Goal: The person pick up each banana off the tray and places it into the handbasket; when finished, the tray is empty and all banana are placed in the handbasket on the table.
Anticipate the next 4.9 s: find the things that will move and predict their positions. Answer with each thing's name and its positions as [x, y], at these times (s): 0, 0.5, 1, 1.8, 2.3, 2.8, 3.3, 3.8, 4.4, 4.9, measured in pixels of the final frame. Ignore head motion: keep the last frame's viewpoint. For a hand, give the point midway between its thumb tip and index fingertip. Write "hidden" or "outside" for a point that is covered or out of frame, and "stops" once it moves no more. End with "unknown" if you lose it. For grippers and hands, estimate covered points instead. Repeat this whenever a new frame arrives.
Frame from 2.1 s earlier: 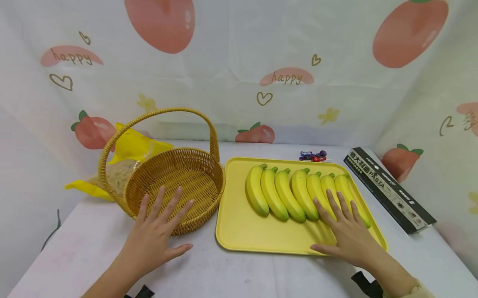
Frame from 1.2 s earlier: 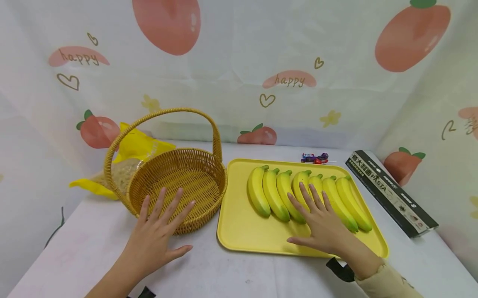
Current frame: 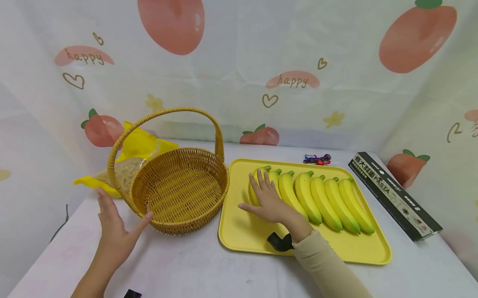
yellow banana: [255, 189] [255, 189] [249, 186] [247, 184] [241, 182] [242, 179] [245, 178] [223, 177] [199, 180] [166, 190]
left hand: [122, 202] [135, 193] [137, 211] stops
right hand: [243, 190] [240, 185] [243, 186] [245, 185] [241, 186] [243, 186] [246, 187] [224, 184] [198, 186] [165, 191]

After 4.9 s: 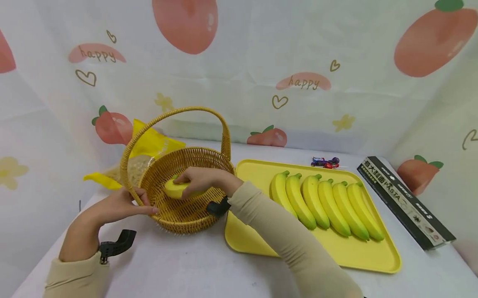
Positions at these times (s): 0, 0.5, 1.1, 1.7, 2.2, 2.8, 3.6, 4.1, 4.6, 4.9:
yellow banana: [175, 190] [168, 198] [165, 207] stops
yellow banana: [280, 195] [280, 195] [280, 195] [280, 195] [280, 195] [279, 200] [276, 197] [268, 194] stops
right hand: [173, 190] [163, 201] [160, 201] [202, 200] [258, 187] [275, 185] [271, 192] [267, 195] [270, 195] [270, 195]

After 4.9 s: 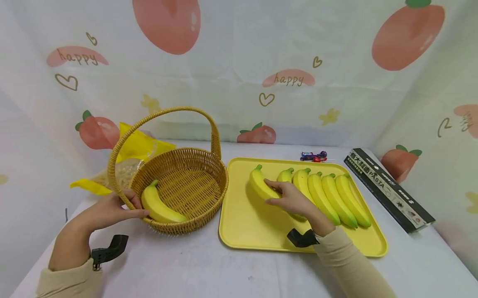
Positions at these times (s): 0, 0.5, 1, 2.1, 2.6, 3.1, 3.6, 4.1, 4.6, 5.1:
yellow banana: [262, 187] [250, 186] [216, 185] [172, 195] [171, 200] stops
yellow banana: [285, 176] [285, 176] [285, 176] [285, 176] [285, 176] [285, 176] [285, 176] [285, 176] [285, 176] [283, 193]
right hand: [262, 191] [249, 188] [216, 187] [175, 200] [170, 200] [177, 192] [204, 185] [236, 186] [275, 180] [279, 186]

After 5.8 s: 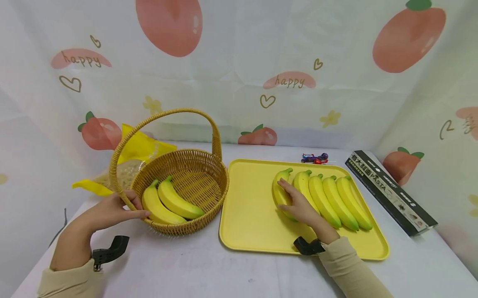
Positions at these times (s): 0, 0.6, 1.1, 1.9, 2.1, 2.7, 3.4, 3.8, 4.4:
yellow banana: [279, 194] [273, 191] [273, 189] [252, 183] [245, 185] [216, 186] [190, 184] [186, 190] [188, 192]
right hand: [277, 194] [275, 198] [275, 195] [258, 190] [250, 191] [221, 191] [188, 185] [185, 189] [184, 187]

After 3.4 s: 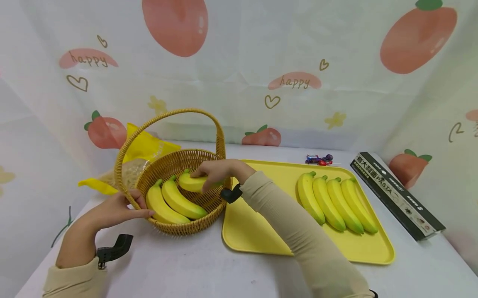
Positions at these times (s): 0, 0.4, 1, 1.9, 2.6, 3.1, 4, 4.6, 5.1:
yellow banana: [308, 198] [308, 198] [308, 198] [308, 198] [308, 198] [308, 198] [308, 198] [302, 200] [295, 200]
right hand: [191, 185] [188, 188] [188, 187] [213, 186] [256, 188] [280, 191] [296, 197] [298, 200] [298, 203]

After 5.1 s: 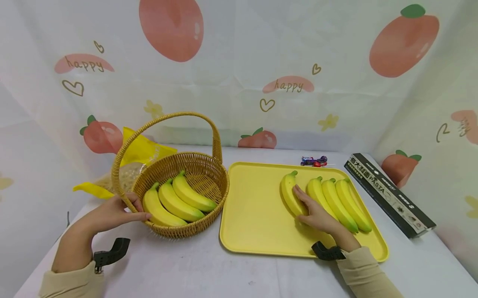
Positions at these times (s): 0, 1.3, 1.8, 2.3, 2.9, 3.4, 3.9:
yellow banana: [289, 195] [281, 192] [256, 187] [226, 185] [188, 192] [163, 196] [155, 210]
left hand: [141, 217] [141, 216] [141, 216] [141, 217] [145, 209] [142, 198] [144, 203]
right hand: [294, 203] [285, 200] [262, 197] [235, 192] [194, 195] [164, 197] [159, 208]

